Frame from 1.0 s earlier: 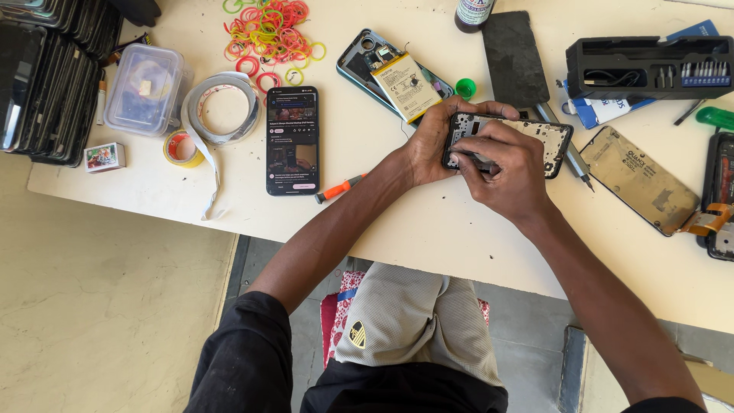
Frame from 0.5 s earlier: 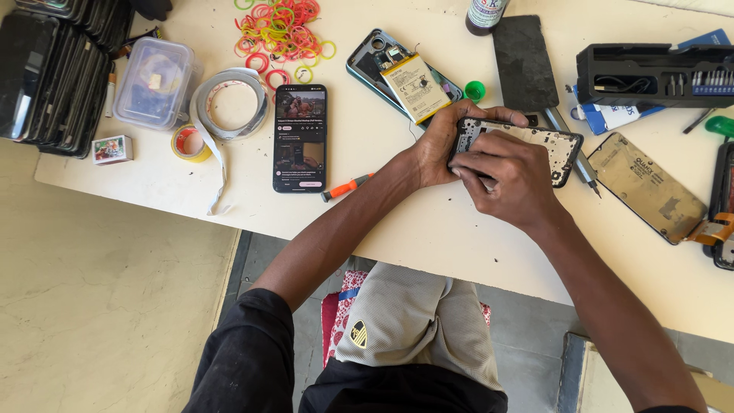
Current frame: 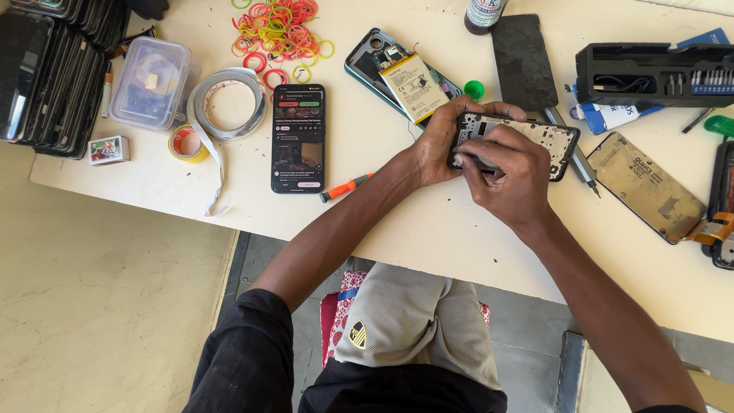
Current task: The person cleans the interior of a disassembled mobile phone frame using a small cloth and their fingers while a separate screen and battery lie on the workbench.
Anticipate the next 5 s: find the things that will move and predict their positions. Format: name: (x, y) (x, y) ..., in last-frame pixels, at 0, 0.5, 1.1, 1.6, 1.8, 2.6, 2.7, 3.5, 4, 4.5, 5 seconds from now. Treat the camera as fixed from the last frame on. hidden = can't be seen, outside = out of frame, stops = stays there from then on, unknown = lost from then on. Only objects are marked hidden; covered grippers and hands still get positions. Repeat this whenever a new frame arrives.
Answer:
small grey cleaning cloth: (458, 157) (456, 163) (461, 156) (454, 165) (462, 158) (463, 158) (462, 157) (459, 162) (457, 167) (463, 164) (472, 153)

